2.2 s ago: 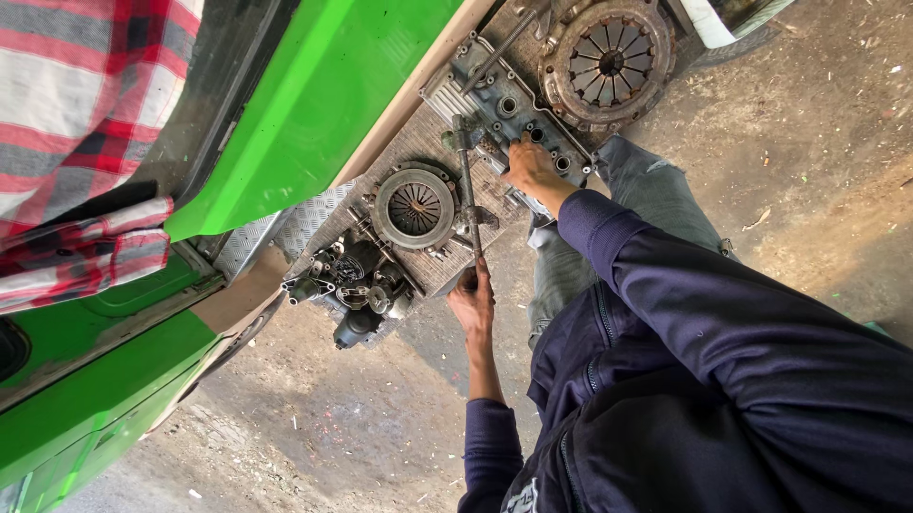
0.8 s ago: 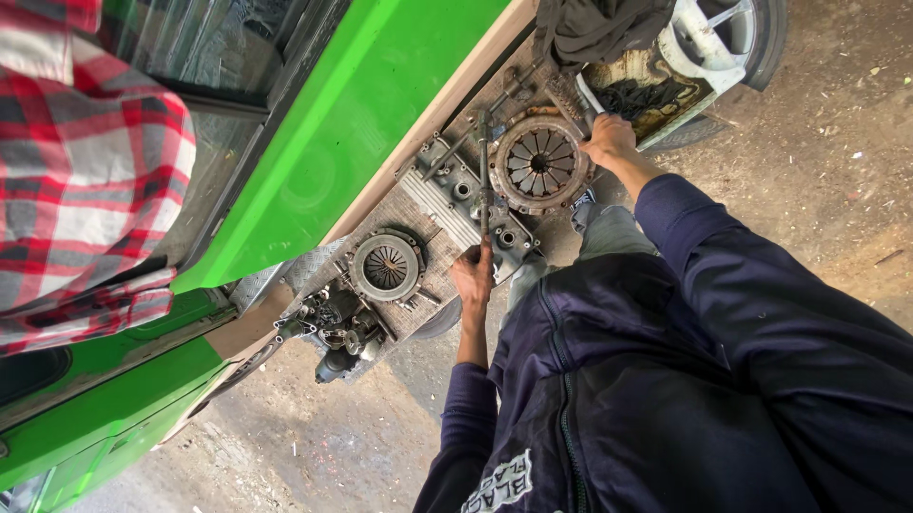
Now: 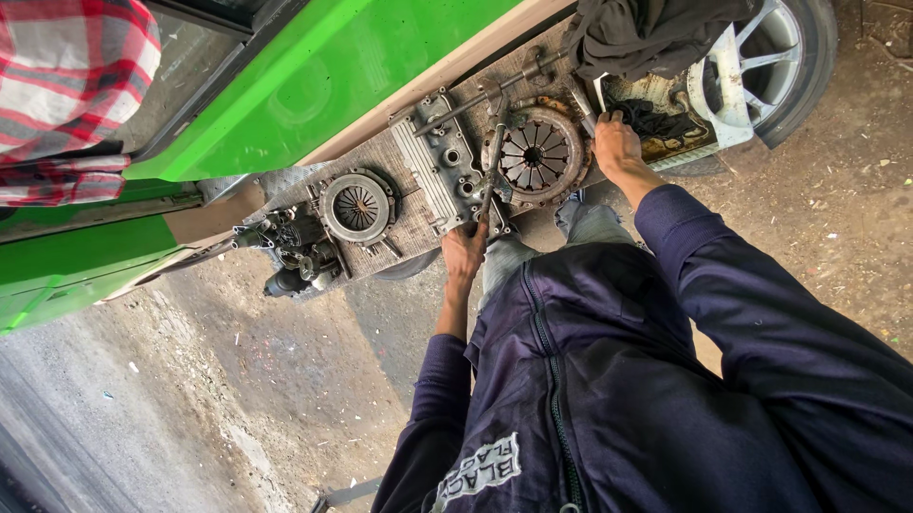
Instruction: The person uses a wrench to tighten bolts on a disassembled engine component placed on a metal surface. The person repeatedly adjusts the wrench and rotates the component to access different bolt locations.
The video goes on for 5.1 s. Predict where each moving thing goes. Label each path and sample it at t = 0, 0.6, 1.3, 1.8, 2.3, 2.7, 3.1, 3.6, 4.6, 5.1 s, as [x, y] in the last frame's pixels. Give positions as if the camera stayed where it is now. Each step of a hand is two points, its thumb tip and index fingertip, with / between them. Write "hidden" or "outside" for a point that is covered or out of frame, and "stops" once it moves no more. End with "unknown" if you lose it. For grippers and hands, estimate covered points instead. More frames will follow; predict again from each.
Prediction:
metal shift rod with fork: [494, 168] [496, 172] [495, 149] [487, 152] [489, 146] [490, 148] [489, 145] [486, 137] [493, 128] [478, 136]
small metal-handled hammer: [583, 105] [584, 127] [583, 145] [542, 149] [550, 155] [558, 148] [553, 155] [545, 152] [546, 149] [545, 137]
left hand: [485, 219]/[482, 234] [486, 207]/[480, 228] [486, 166]/[471, 177] [480, 138]/[473, 161] [454, 99]/[468, 143] [439, 92]/[466, 72] [395, 105]/[451, 58] [402, 107]/[443, 70] [436, 75]/[453, 63] [465, 129]/[453, 119]
right hand: [596, 137]/[608, 112] [582, 165]/[598, 152] [579, 177]/[592, 163] [567, 171]/[571, 155] [571, 177]/[580, 167] [576, 169]/[585, 160] [567, 176]/[574, 163] [562, 174]/[568, 164] [555, 169]/[564, 157] [559, 161]/[566, 149]

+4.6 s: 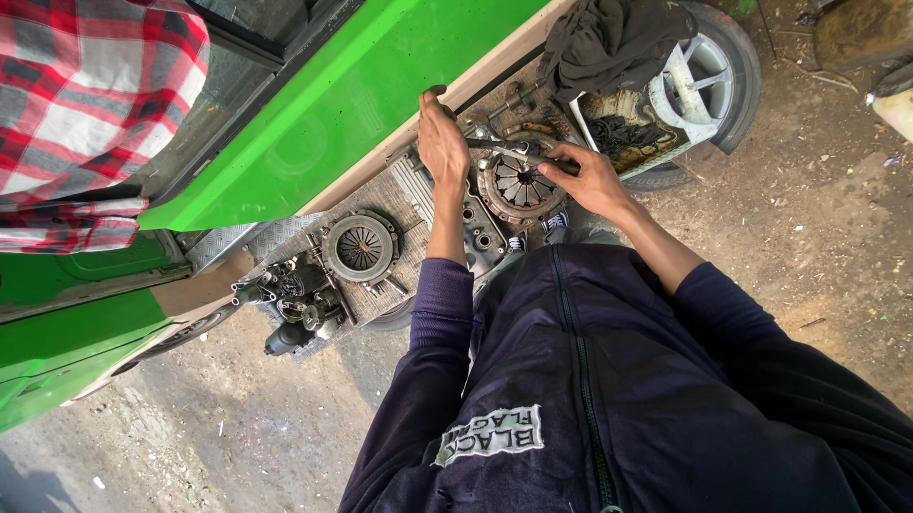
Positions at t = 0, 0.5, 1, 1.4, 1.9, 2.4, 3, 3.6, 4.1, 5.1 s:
metal shift rod with fork: [481, 144] [471, 145] [473, 146] [477, 142] [479, 143] [464, 143] [465, 141] [469, 139] [470, 138] [496, 119]
left hand: [429, 97]/[440, 95] [459, 138]/[446, 134] [468, 150]/[454, 147] [471, 147]/[456, 150] [473, 145]/[456, 146] [467, 147]/[448, 145] [471, 141]/[452, 132] [472, 140]/[453, 137] [472, 133]/[454, 125] [500, 100]/[480, 94]
right hand: [541, 172]/[548, 164] [544, 166]/[548, 159] [550, 164]/[554, 158] [550, 166]/[559, 156] [547, 158]/[555, 147] [545, 156]/[559, 143] [540, 156]/[558, 145] [542, 156]/[560, 149] [549, 155]/[567, 152] [552, 161]/[563, 170]

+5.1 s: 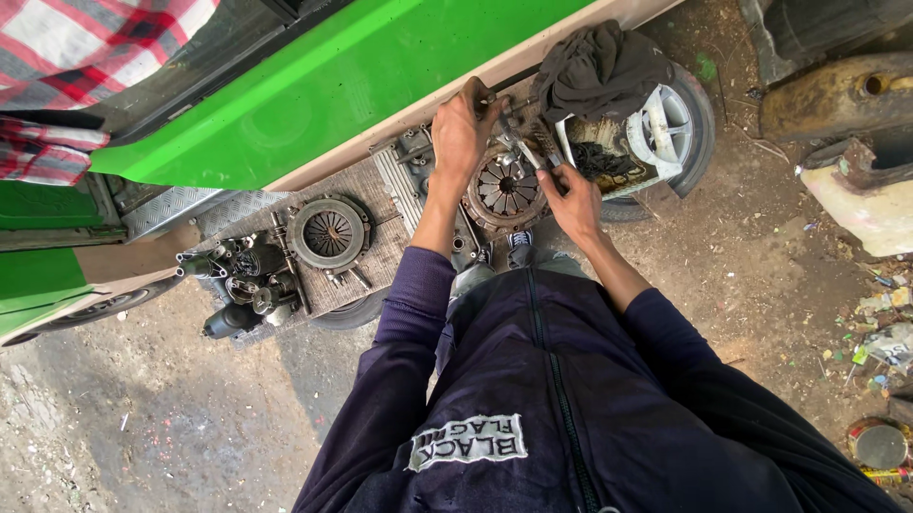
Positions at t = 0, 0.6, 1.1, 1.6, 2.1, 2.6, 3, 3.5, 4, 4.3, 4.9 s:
left hand: [505, 103]/[485, 95] [508, 94]/[487, 85] [507, 91]/[487, 79] [508, 95]/[488, 82] [504, 96]/[486, 88] [499, 96]/[480, 91] [494, 98]/[474, 92] [494, 97]/[472, 85] [494, 92]/[473, 86] [499, 91]/[479, 84] [503, 94]/[479, 76]

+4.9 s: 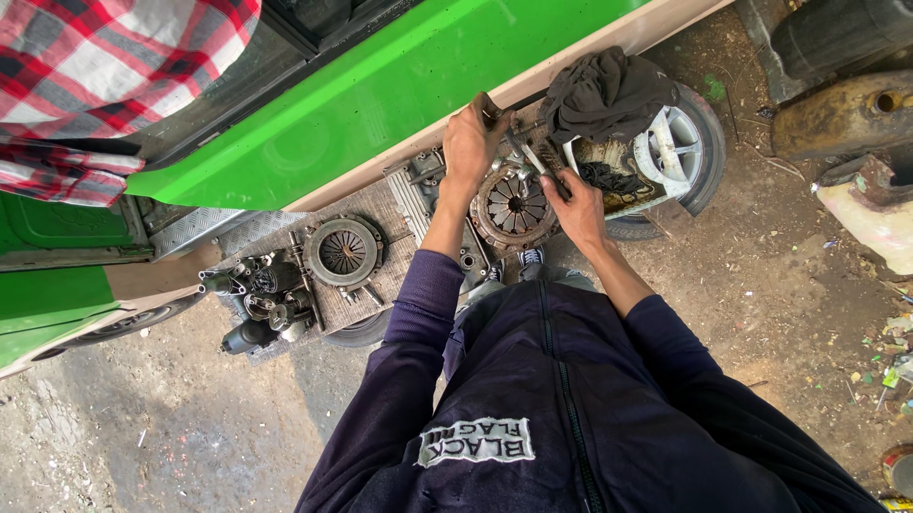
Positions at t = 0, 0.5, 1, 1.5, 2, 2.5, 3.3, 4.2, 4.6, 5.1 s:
left hand: [508, 115]/[485, 98] [522, 109]/[500, 100] [532, 101]/[507, 99] [529, 103]/[505, 102] [524, 98]/[503, 104] [526, 94]/[501, 99] [520, 96]/[496, 102] stops

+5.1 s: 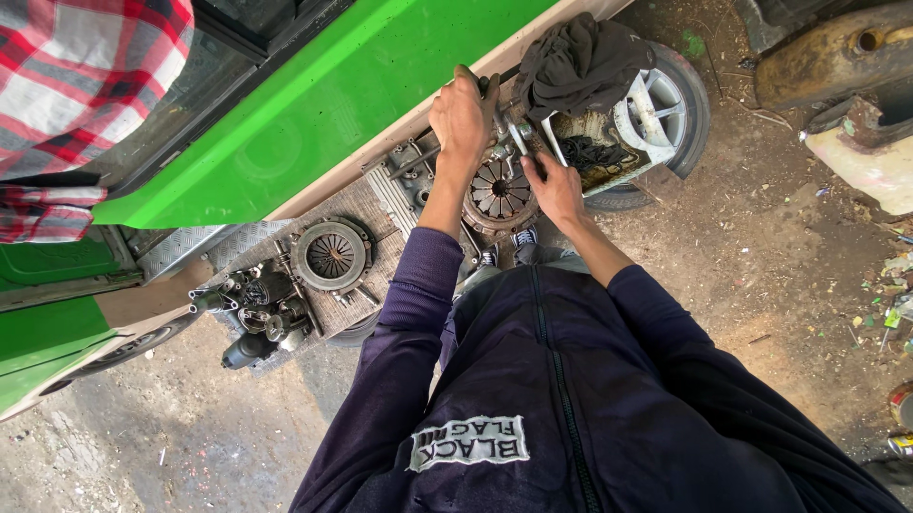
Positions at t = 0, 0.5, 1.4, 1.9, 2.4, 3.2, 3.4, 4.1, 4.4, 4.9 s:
left hand: [496, 84]/[472, 87] [493, 87]/[470, 91] [489, 88]/[469, 93] [498, 92]/[470, 96] [486, 96]/[464, 99] [487, 96]/[463, 94] [491, 99]/[466, 95] [499, 113]/[478, 103] [500, 115]/[482, 105] [489, 114]/[484, 102]
right hand: [528, 166]/[537, 170] [523, 172]/[534, 178] [525, 165]/[533, 170] [525, 167]/[534, 171] [527, 170]/[540, 178] [524, 173]/[534, 171] [524, 178]/[533, 178] [528, 176]/[537, 176] [530, 172]/[537, 173] [526, 185]/[538, 178]

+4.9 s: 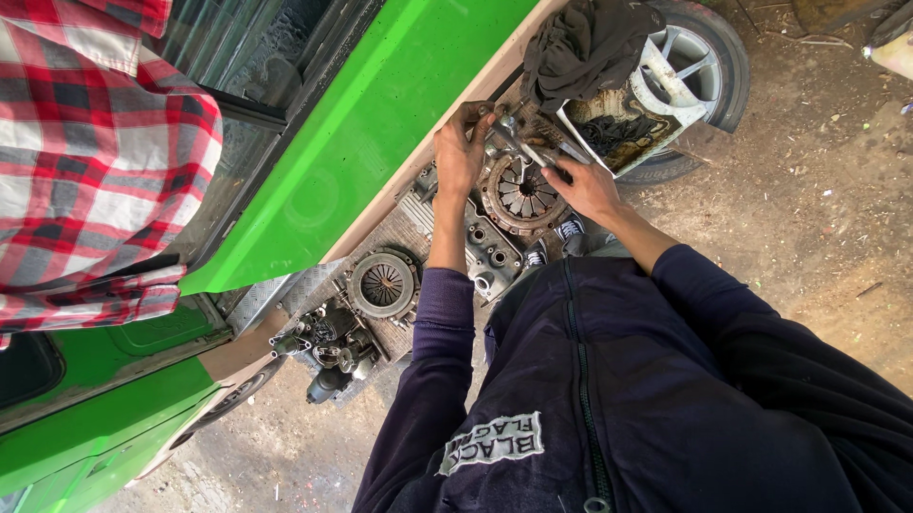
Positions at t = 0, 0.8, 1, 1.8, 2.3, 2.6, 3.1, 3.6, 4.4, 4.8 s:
small metal-handled hammer: [536, 155] [550, 160] [554, 147] [545, 162] [543, 156] [546, 150] [549, 144] [552, 157] [551, 153] [545, 158]
right hand: [547, 180]/[560, 170] [553, 175]/[571, 168] [557, 162]/[569, 166] [553, 174]/[568, 176] [550, 173]/[562, 168] [555, 164]/[565, 160] [556, 169]/[564, 170] [558, 176]/[569, 175] [557, 177]/[568, 179] [553, 168]/[566, 177]

